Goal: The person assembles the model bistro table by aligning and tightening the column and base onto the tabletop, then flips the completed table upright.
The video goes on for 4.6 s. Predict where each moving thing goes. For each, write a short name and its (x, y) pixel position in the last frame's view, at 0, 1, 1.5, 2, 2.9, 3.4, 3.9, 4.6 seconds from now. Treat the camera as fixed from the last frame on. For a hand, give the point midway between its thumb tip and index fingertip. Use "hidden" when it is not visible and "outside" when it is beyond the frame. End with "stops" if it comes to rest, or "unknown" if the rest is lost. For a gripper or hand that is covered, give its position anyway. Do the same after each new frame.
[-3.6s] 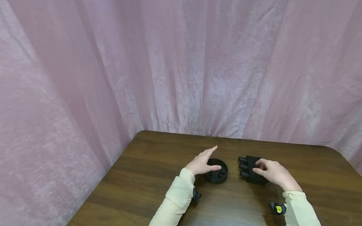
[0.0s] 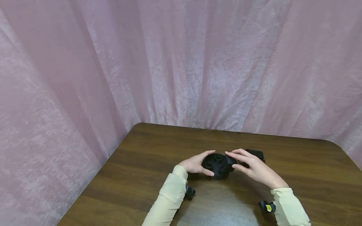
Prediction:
black square leg with threaded tip: (228, 162) (223, 162) (223, 162) (223, 161) (227, 163) (226, 167) (222, 167) (221, 165)
right hand: (227, 159) (219, 158) (219, 158) (222, 152) (230, 153) (228, 159) (222, 163) (216, 160)

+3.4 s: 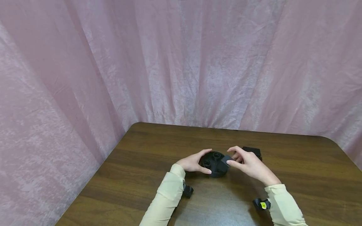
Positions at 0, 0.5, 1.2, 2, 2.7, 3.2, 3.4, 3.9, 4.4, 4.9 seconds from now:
right hand: (225, 157) (220, 161) (213, 158) (221, 152) (228, 158) (225, 159) (224, 160) (231, 155) (252, 160) (250, 161)

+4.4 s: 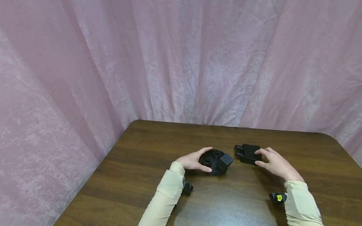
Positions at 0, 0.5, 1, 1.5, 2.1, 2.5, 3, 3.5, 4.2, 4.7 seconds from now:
round black base with sockets: (213, 161) (214, 162) (214, 163) (215, 165) (215, 166) (216, 166) (216, 165) (219, 168) stops
black square leg with threaded tip: (224, 163) (224, 163) (225, 164) (226, 167) (226, 167) (225, 167) (226, 167) (228, 170) stops
black square leg with threaded tip: (249, 157) (246, 157) (236, 150) (231, 153) (223, 152) (219, 152) (220, 149) (222, 151) (225, 153) (224, 156)
right hand: (252, 158) (250, 159) (241, 151) (234, 154) (223, 150) (219, 151) (220, 147) (222, 147) (227, 148) (227, 150)

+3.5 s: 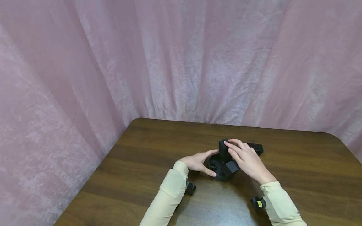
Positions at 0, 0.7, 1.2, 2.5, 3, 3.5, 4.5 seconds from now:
black square leg with threaded tip: (225, 150) (227, 153) (226, 155) (224, 154) (225, 155) (228, 154) (232, 156)

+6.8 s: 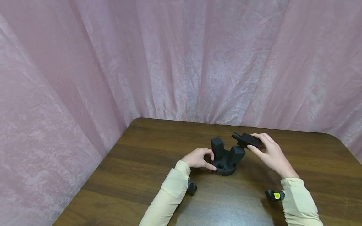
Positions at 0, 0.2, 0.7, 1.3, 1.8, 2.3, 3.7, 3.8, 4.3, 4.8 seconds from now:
black square leg with threaded tip: (236, 155) (236, 154) (235, 146) (235, 151) (235, 153) (237, 148) (235, 151) (235, 151) (235, 150) (235, 148)
black square leg with threaded tip: (247, 141) (242, 142) (231, 152) (223, 157) (219, 158) (218, 157) (223, 157) stops
right hand: (246, 141) (241, 143) (232, 150) (226, 156) (226, 155) (216, 156) (228, 154) (229, 155) (224, 157) (226, 157)

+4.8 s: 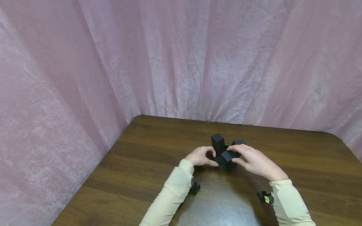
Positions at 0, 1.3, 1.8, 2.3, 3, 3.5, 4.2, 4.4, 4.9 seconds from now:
right hand: (228, 155) (217, 153) (218, 150) (224, 149) (227, 152) (227, 154) (219, 157) (218, 157) (221, 156)

